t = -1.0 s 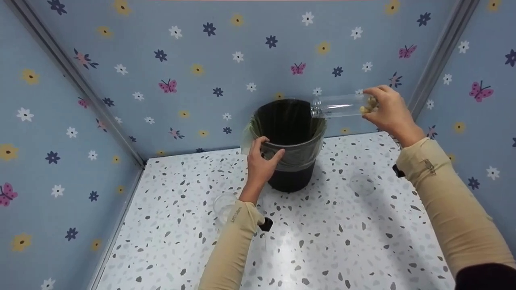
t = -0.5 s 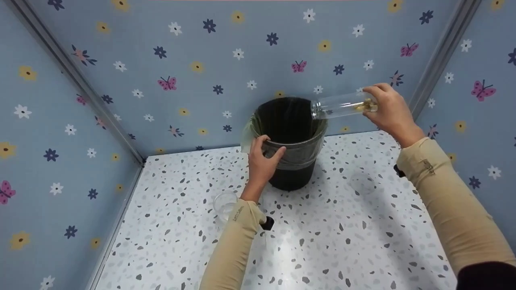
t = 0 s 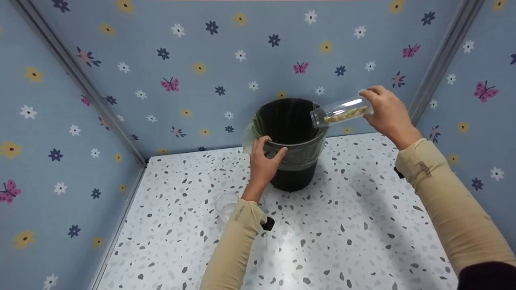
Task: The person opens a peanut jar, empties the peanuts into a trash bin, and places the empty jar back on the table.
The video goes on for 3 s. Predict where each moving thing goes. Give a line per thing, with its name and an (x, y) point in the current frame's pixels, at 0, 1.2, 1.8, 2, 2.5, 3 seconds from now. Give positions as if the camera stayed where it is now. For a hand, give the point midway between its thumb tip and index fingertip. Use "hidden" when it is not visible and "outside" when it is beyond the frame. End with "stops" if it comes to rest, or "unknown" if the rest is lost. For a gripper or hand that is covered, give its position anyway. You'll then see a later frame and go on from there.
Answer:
clear plastic peanut jar: (343, 111) (342, 109) (362, 115) (377, 120) (397, 152) (397, 172)
right hand: (357, 102) (357, 99) (375, 114) (379, 128) (388, 160) (385, 178)

